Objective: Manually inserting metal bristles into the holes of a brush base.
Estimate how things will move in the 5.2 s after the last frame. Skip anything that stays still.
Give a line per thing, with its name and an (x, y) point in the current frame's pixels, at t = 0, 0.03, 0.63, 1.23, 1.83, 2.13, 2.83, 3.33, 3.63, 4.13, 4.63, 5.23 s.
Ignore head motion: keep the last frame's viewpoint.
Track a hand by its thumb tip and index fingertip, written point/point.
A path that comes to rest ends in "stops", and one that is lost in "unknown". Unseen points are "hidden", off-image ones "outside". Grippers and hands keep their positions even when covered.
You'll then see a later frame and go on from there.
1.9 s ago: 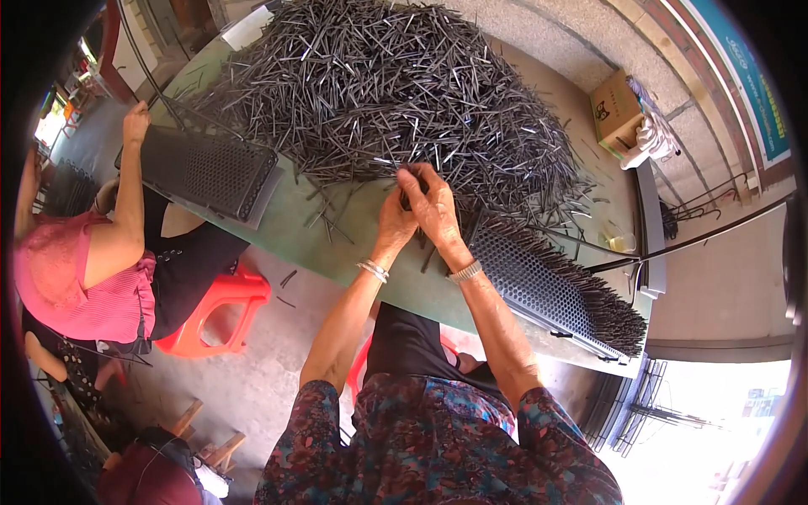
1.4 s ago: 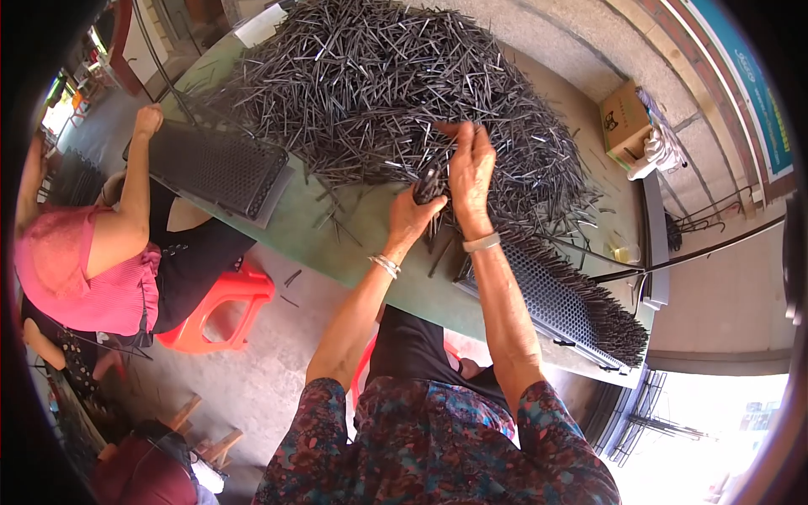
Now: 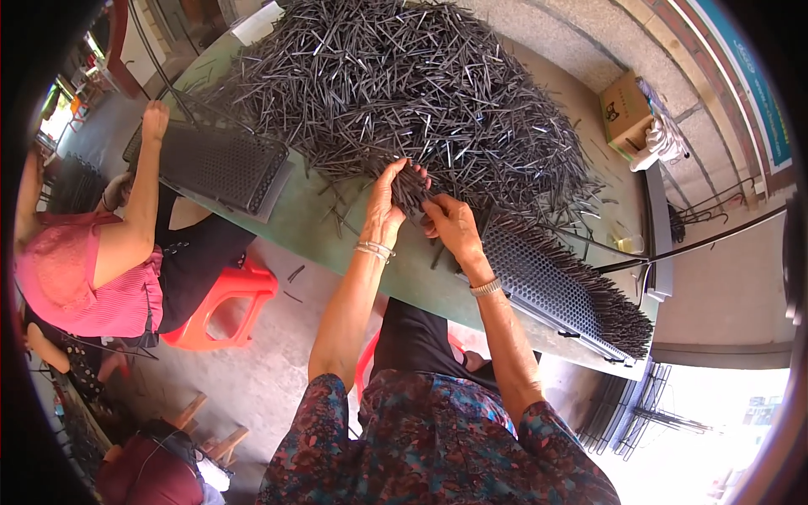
bundle of dark metal bristles: (409, 191) (410, 190) (430, 209) (391, 186) (410, 195) (402, 202) (406, 212) (410, 211) (401, 208) (413, 224) (460, 262) (486, 281)
left hand: (401, 156)/(406, 160) (402, 155)/(408, 159) (416, 171)/(434, 172) (412, 182)/(392, 166) (415, 203)/(405, 188) (417, 207)/(402, 194) (425, 215)/(412, 206) (428, 214)/(415, 207) (424, 213)/(414, 209) (432, 223)/(433, 221) (476, 267)/(477, 260) (507, 291)/(510, 285)
right hand: (426, 201)/(422, 207) (428, 201)/(424, 206) (445, 198)/(450, 202) (139, 54)/(131, 33) (386, 208)/(416, 158) (397, 208)/(402, 184) (417, 211)/(421, 203) (431, 208)/(432, 202) (525, 211)/(527, 206) (524, 220)/(526, 216) (504, 220)/(507, 215) (510, 263)/(502, 258)

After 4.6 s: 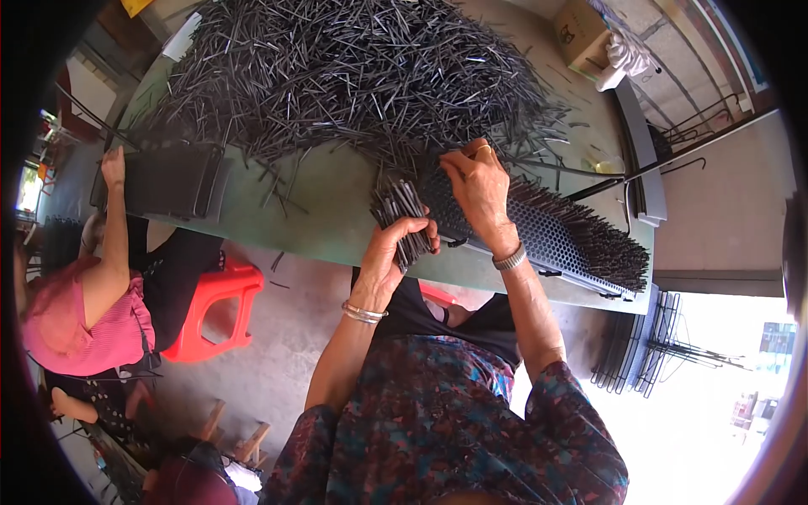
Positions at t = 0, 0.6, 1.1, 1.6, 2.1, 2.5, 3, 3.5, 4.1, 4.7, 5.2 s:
bundle of dark metal bristles: (403, 217) (433, 232) (430, 228) (418, 230) (419, 235) (421, 242) (423, 241) (423, 235) (427, 245) (430, 248) (424, 245)
left hand: (419, 219)/(423, 211) (457, 239)/(463, 231) (454, 238)/(456, 233) (444, 233)/(446, 232) (443, 235)/(444, 231) (445, 240)/(448, 242) stops
right hand: (446, 163)/(447, 157) (456, 207)/(449, 204) (459, 204)/(454, 202) (464, 203)/(462, 198) (473, 149)/(478, 147) (471, 149)/(475, 148) (453, 158)/(453, 150) (472, 171)/(468, 159) (456, 160)/(452, 151) (451, 163)/(450, 154) (457, 154)/(465, 149)

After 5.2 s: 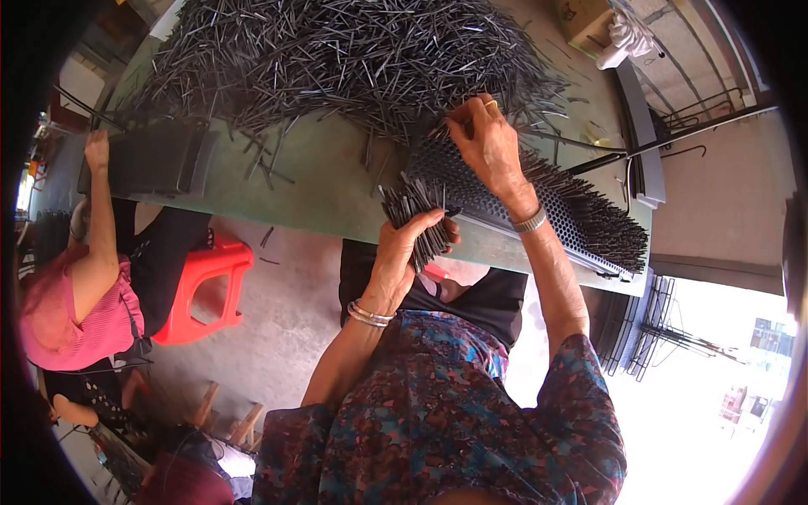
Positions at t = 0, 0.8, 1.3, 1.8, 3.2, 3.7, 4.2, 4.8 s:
right hand: (452, 121)/(461, 116) (450, 184)/(450, 181) (480, 170)/(480, 167) (485, 131)/(489, 132) (452, 193)/(450, 186) (460, 189)/(456, 185) (499, 130)/(500, 129) (484, 133)/(486, 128)

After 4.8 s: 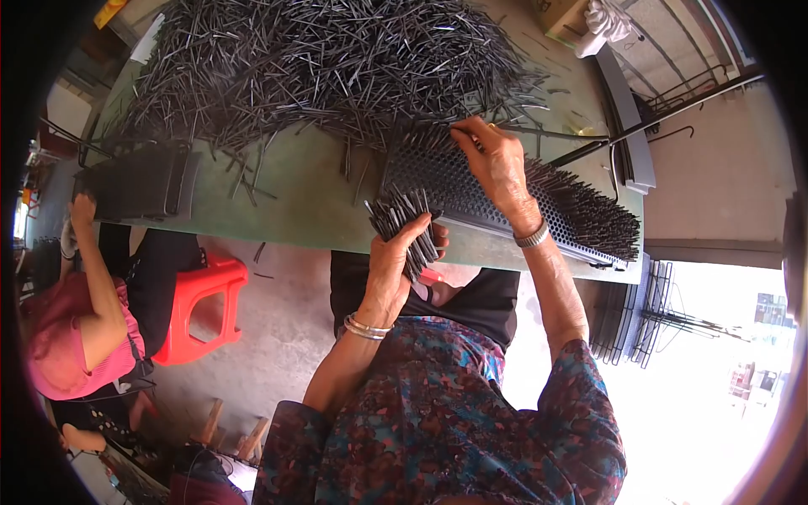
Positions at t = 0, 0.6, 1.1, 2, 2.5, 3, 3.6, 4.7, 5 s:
bundle of dark metal bristles: (405, 223) (408, 222) (413, 218) (419, 223) (422, 223) (432, 225) (420, 226) (426, 222) (426, 221)
left hand: (424, 217)/(431, 217) (436, 215)/(435, 210) (438, 210)/(438, 206) (445, 220)/(447, 224) (450, 219)/(450, 219) (459, 224)/(459, 221) (450, 220)/(451, 216) (451, 219)/(451, 223) (453, 220)/(455, 221)
right hand: (460, 133)/(462, 127) (437, 196)/(434, 190) (470, 183)/(467, 182) (471, 144)/(472, 135) (459, 190)/(458, 174) (464, 202)/(459, 199) (507, 173)/(503, 170) (482, 148)/(484, 139) (468, 186)/(466, 174)

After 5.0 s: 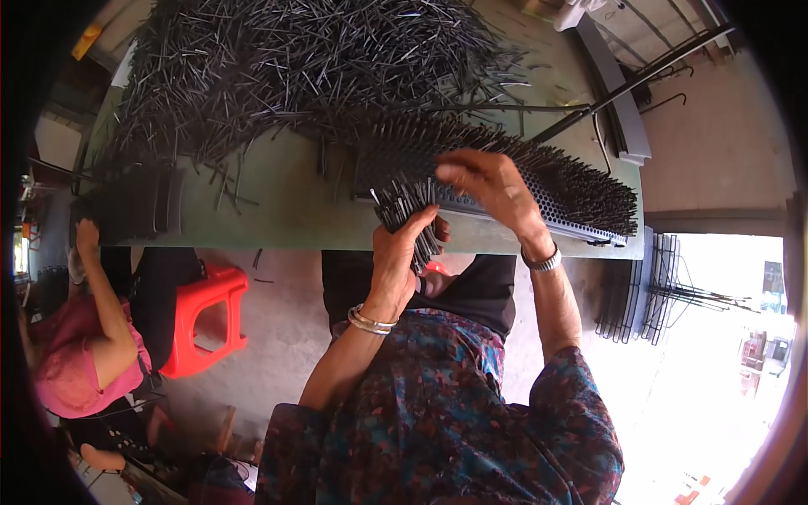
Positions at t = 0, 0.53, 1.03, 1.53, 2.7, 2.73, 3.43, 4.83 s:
bundle of dark metal bristles: (405, 212) (420, 215) (412, 216) (422, 222) (428, 218) (426, 217) (423, 216) (365, 215)
left hand: (433, 208)/(436, 210) (444, 210)/(446, 210) (434, 206)/(439, 202) (446, 216)/(452, 213) (453, 214)/(453, 211) (451, 213)/(451, 210) (449, 212)/(452, 217) (384, 200)/(390, 196)
right hand: (445, 172)/(443, 160) (451, 189)/(446, 183) (496, 151)/(495, 148) (498, 134)/(500, 131) (472, 191)/(466, 184) (477, 187)/(470, 181) (486, 146)/(488, 138) (430, 131)/(427, 133)

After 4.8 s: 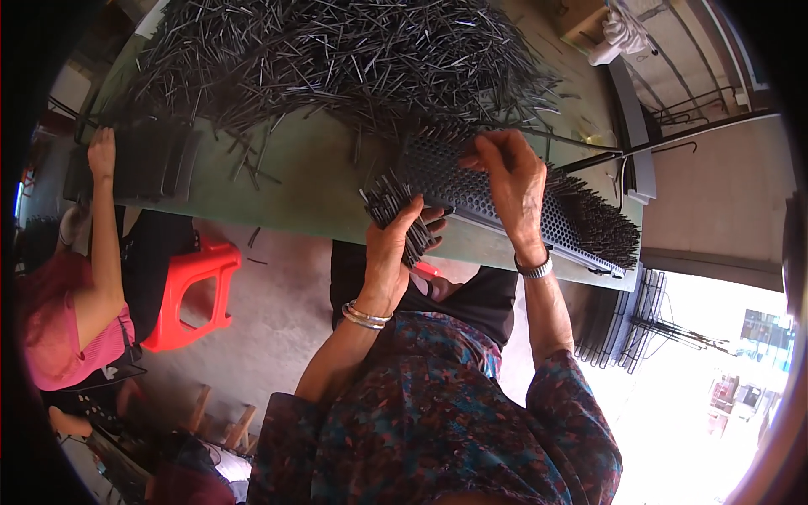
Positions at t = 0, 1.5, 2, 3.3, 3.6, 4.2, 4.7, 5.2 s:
bundle of dark metal bristles: (396, 212) (397, 203) (397, 208) (387, 205) (380, 202) (400, 216) (405, 217) (419, 216)
left hand: (420, 201)/(423, 198) (422, 196)/(423, 201) (417, 196)/(424, 198) (397, 178)/(402, 182) (391, 179)/(400, 183) (422, 209)/(429, 211) (429, 210)/(435, 212) (444, 212)/(448, 215)
right hand: (479, 143)/(474, 144) (441, 124)/(443, 116) (438, 124)/(440, 119) (472, 142)/(468, 141) (483, 126)/(483, 124) (450, 131)/(454, 124) (454, 130)/(458, 121) (448, 184)/(446, 184)

